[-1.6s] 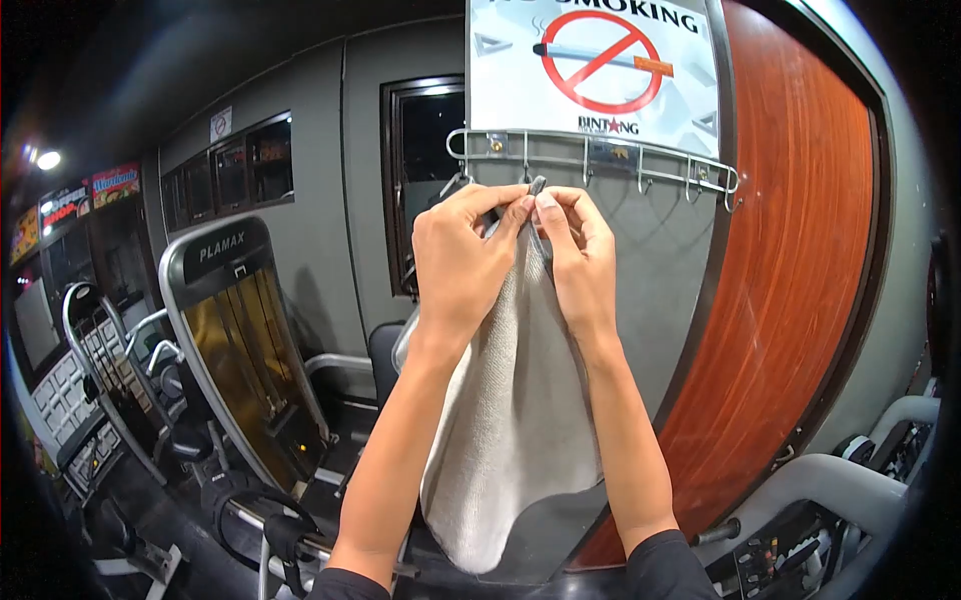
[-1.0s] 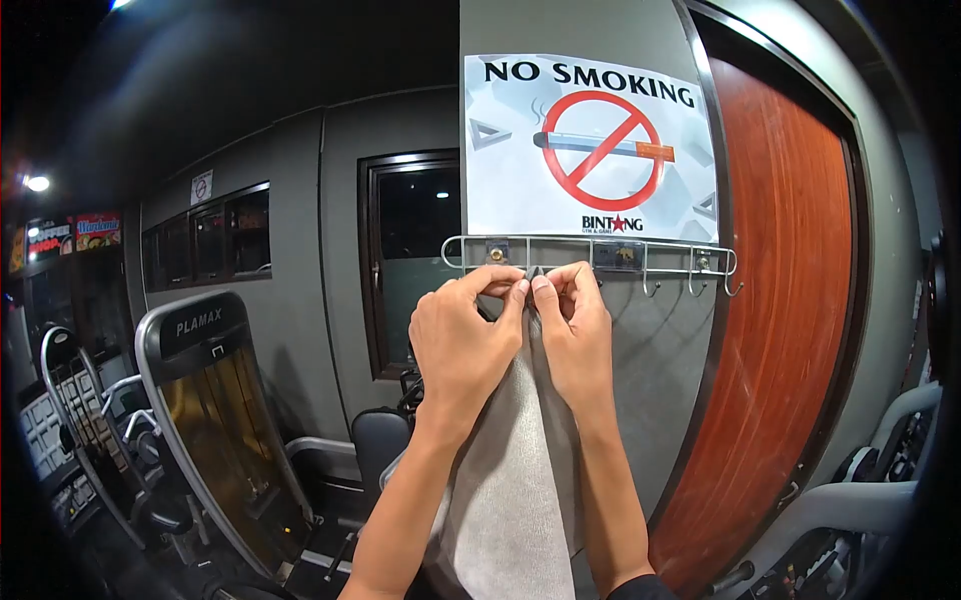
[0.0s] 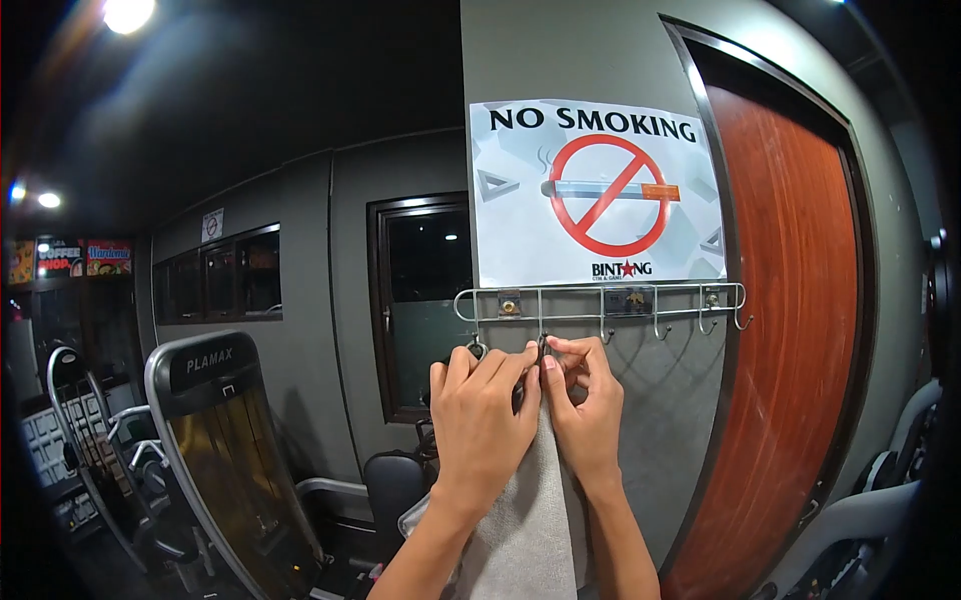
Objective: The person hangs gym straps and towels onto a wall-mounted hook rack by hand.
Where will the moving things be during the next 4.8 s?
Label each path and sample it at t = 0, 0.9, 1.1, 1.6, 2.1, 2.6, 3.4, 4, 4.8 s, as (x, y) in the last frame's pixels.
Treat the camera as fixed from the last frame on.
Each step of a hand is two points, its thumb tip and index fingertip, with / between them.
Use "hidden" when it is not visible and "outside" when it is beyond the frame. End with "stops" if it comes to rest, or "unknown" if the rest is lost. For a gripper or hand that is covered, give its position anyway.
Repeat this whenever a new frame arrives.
left hand: (536, 373)/(531, 358) outside outside outside outside outside outside outside outside
right hand: (547, 361)/(552, 347) outside outside outside outside outside outside outside outside

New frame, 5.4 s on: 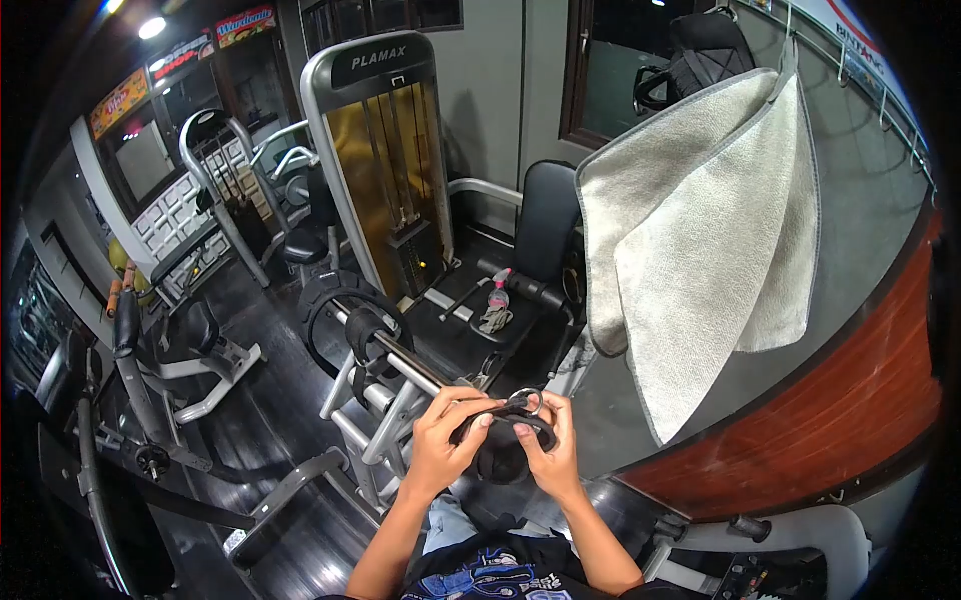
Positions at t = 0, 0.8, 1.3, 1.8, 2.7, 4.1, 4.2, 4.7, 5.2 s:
black ankle strap with metal rings: (505, 442) (514, 451) (513, 450) (496, 433) (478, 428) (486, 358) (493, 354) (500, 348) (489, 347)
left hand: (491, 420)/(495, 402) (506, 423)/(508, 406) (520, 457)/(504, 423) (465, 414)/(484, 387) (446, 402)/(472, 398) (443, 345)/(485, 332) (446, 346)/(493, 335) (453, 356)/(515, 369) (444, 355)/(494, 361)
right hand: (514, 425)/(536, 395) (536, 432)/(523, 412) (527, 412)/(523, 404) (497, 360)/(500, 352) (487, 275)/(486, 270) (497, 413)/(489, 406) (505, 407)/(496, 401) (515, 386)/(505, 370) (481, 418)/(490, 352)

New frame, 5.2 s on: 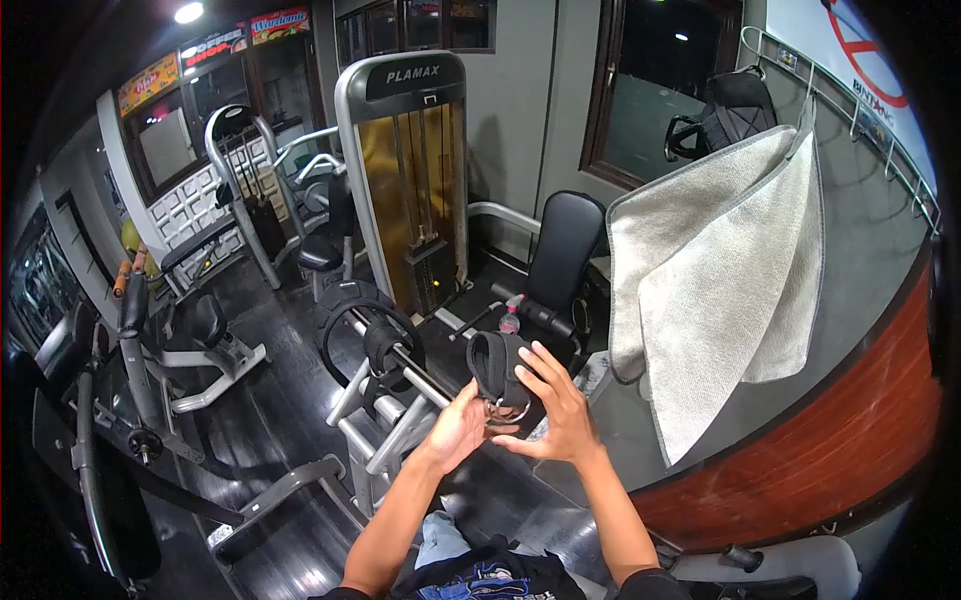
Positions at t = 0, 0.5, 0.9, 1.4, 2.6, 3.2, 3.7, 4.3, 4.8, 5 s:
black ankle strap with metal rings: (500, 369) (506, 379) (507, 414) (568, 432) (847, 188) (835, 195) (832, 202) (847, 192) stops
left hand: (469, 371)/(515, 381) (479, 371)/(504, 410) (515, 416)/(517, 378) (577, 408)/(579, 396) (855, 122)/(852, 113) (844, 133)/(843, 122) (848, 146)/(845, 137) (721, 227)/(740, 197) (398, 346)/(406, 324) (366, 362)/(370, 343)
right hand: (500, 434)/(517, 370) (509, 416)/(522, 371) (524, 420)/(531, 390) (586, 429)/(599, 412) (876, 146)/(880, 138) (863, 146)/(866, 144) (862, 163)/(866, 161) (702, 318)/(719, 275) (438, 371)/(444, 342) (391, 378)/(393, 345)

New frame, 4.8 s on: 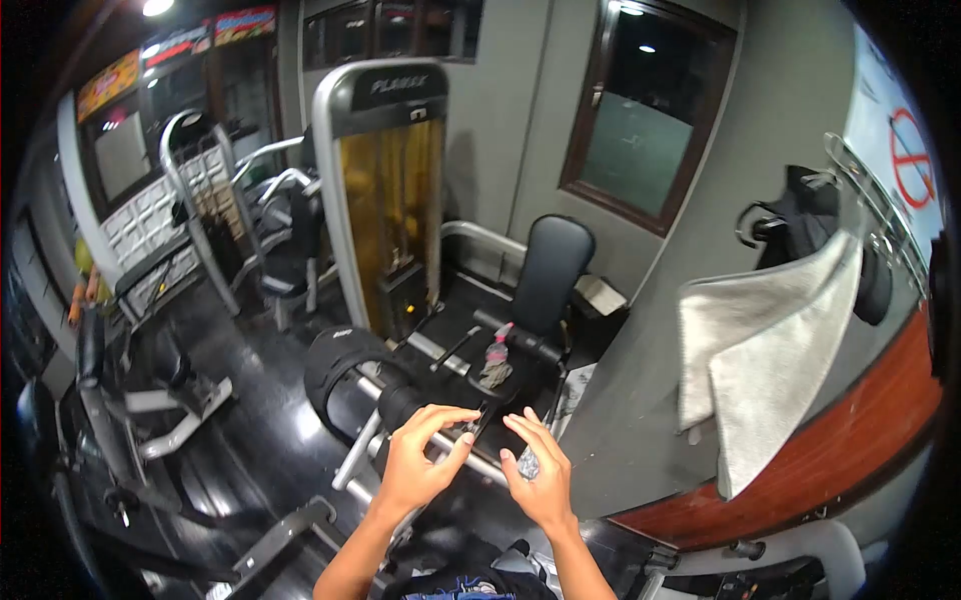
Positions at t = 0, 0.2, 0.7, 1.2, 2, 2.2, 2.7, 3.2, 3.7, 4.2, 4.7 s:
black ankle strap with metal rings: (398, 406) (398, 406) (391, 413) (388, 410) (400, 408) (428, 424) (506, 460) (598, 496) (605, 494) (607, 489) (594, 487)
left hand: (469, 440)/(474, 414) (410, 447)/(410, 425) (405, 438)/(373, 406) (384, 420)/(374, 411) (384, 498)/(385, 479) (407, 512)/(411, 483) (481, 482)/(490, 472) (573, 487)/(579, 481) (609, 521)/(590, 450) (619, 514)/(602, 452) (609, 522)/(603, 476)
right hand: (506, 454)/(510, 423) (437, 458)/(435, 423) (413, 433)/(382, 394) (414, 407)/(378, 385) (419, 392)/(401, 364) (446, 406)/(441, 389) (524, 461)/(517, 447) (586, 538)/(608, 485) (609, 531)/(613, 495) (622, 520)/(614, 494) (614, 512)/(602, 491)

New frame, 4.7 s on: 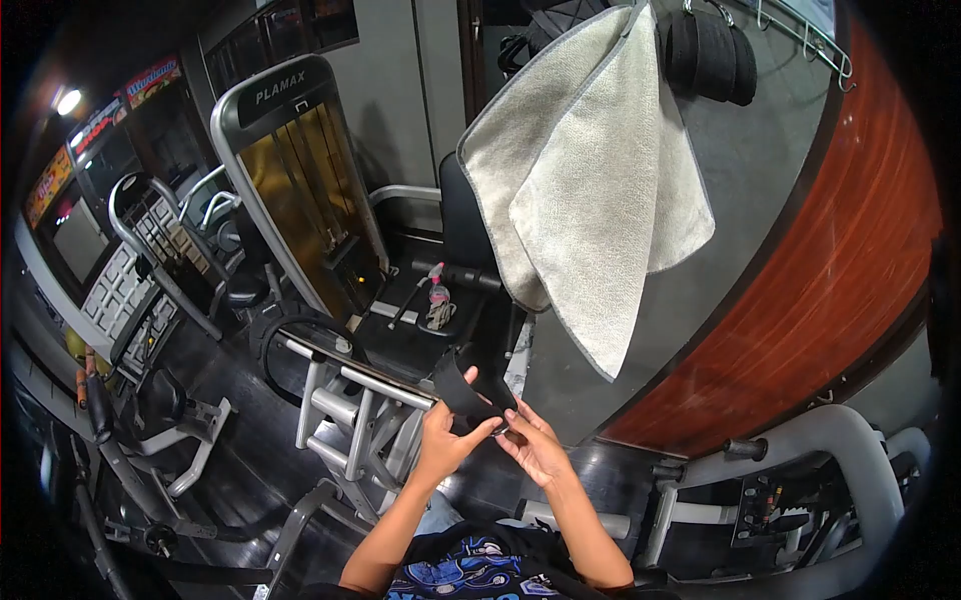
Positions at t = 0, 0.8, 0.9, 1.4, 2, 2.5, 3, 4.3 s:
black ankle strap with metal rings: (475, 387) (465, 398) (468, 409) (453, 431) (446, 450) (449, 440) (458, 422) (450, 430)
left hand: (495, 422)/(471, 372) (480, 426)/(476, 411) (475, 424)/(471, 411) (461, 442)/(460, 432) (438, 434)/(439, 450) (445, 429)/(448, 446) (471, 437)/(470, 431) (437, 395)/(438, 399)
right hand: (508, 413)/(506, 395) (494, 429)/(498, 410) (488, 435)/(506, 403) (477, 445)/(480, 431) (462, 445)/(463, 435) (466, 436)/(465, 425) (475, 425)/(478, 407) (462, 408)/(449, 394)

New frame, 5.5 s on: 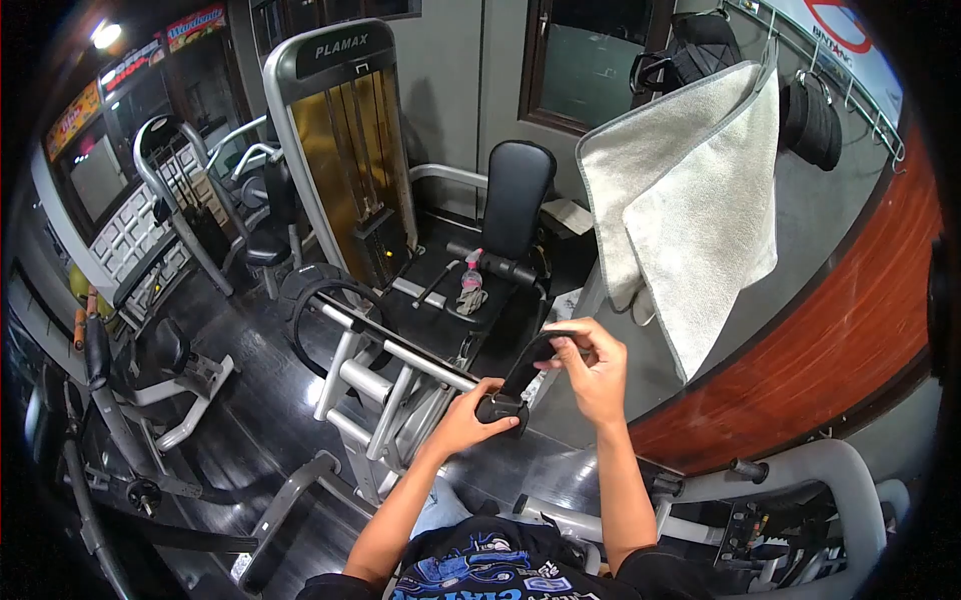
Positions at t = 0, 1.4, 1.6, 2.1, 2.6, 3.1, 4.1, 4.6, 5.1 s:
black ankle strap with metal rings: (506, 405) (500, 369) (515, 373) (557, 379) (554, 376) (530, 368) (559, 394) (703, 399) (842, 224)
left hand: (519, 421)/(505, 383) (474, 347)/(491, 341) (486, 348)/(504, 353) (517, 357)/(551, 395) (522, 362)/(562, 392) (519, 358)/(545, 373) (572, 392)/(581, 368) (733, 374)/(731, 362) (856, 174)/(846, 164)
right hand: (552, 339)/(544, 328) (525, 443)/(520, 436) (541, 441)/(537, 437) (577, 421)/(571, 413) (571, 406)/(563, 391) (541, 417)/(532, 371) (579, 393)/(581, 380) (739, 390)/(756, 368) (864, 193)/(866, 180)

